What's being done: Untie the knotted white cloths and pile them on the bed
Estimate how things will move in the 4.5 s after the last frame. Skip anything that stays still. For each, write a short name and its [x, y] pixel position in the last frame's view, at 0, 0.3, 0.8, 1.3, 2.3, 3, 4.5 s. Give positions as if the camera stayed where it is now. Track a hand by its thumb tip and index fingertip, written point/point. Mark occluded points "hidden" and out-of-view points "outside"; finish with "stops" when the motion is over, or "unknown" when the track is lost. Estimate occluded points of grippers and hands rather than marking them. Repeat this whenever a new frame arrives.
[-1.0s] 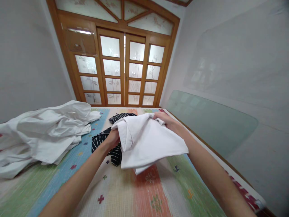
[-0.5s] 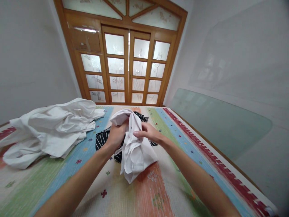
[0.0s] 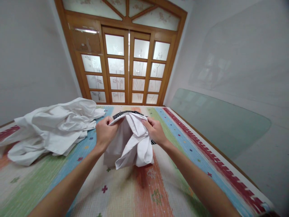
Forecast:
white shirt: [130, 140] [130, 140] [135, 132] [133, 151] [134, 153] [135, 155] [126, 155]
left hand: [120, 120]/[110, 127] [126, 117]/[120, 113] [110, 113]/[115, 102] [129, 126]/[134, 114] [128, 136]/[128, 137] [127, 142]/[128, 146] [90, 116]/[89, 120]
right hand: [143, 120]/[148, 129] [142, 122]/[148, 131] [187, 108]/[185, 118] [134, 127]/[139, 134] [129, 133]/[133, 141] [128, 138]/[133, 144] [130, 145]/[134, 143]

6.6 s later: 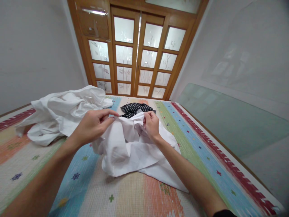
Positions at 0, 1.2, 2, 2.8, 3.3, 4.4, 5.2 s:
left hand: [115, 119]/[119, 119] [131, 126]/[134, 128] [133, 125]/[136, 126] [134, 128]/[132, 131] [136, 130]/[132, 131] [135, 129]/[132, 129] [120, 120]/[123, 116]
right hand: [145, 112]/[145, 117] [135, 120]/[139, 126] [137, 122]/[139, 126] [133, 124]/[136, 127] [134, 125]/[135, 129] [138, 123]/[141, 126] [139, 130]/[141, 123]

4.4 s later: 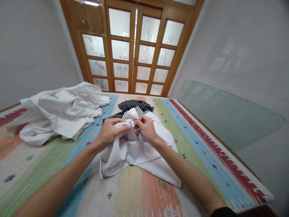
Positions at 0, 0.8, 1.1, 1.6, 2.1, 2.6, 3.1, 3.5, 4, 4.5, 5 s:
white shirt: [136, 146] [132, 143] [132, 143] [132, 137] [129, 146] [129, 146] [129, 148] [129, 148] [129, 148] [129, 135] [121, 143]
left hand: [132, 127]/[129, 126] [117, 118]/[119, 113] [127, 130]/[128, 124] [117, 114]/[116, 118] [124, 117]/[124, 121] [124, 120]/[127, 117] [132, 126]/[131, 128] [132, 127]/[132, 131] [132, 130]/[132, 131] [114, 112]/[114, 111] [111, 108]/[111, 109]
right hand: [135, 120]/[139, 123] [137, 127]/[139, 120] [146, 124]/[143, 124] [170, 114]/[169, 111] [125, 129]/[127, 128] [134, 118]/[136, 123] [131, 120]/[132, 124] [131, 122]/[134, 126] [135, 126]/[137, 127] [158, 105]/[159, 107] [123, 121]/[127, 126]

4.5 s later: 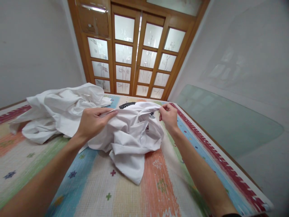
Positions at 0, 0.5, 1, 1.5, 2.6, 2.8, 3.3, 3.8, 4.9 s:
white shirt: [130, 136] [123, 144] [122, 146] [123, 147] [124, 149] [124, 149] [125, 149] [126, 143] [114, 123]
left hand: [117, 113]/[117, 113] [115, 109]/[115, 110] [119, 116]/[120, 107] [129, 126]/[127, 130] [132, 129]/[130, 133] [133, 130]/[132, 135] [134, 132]/[133, 135] [119, 118]/[116, 122] [112, 120]/[114, 116]
right hand: [159, 108]/[160, 110] [126, 122]/[129, 128] [128, 119]/[131, 126] [130, 120]/[133, 129] [130, 126]/[132, 129] [130, 128]/[132, 131] [133, 128]/[137, 133] [146, 115]/[148, 119] [127, 131]/[123, 124]

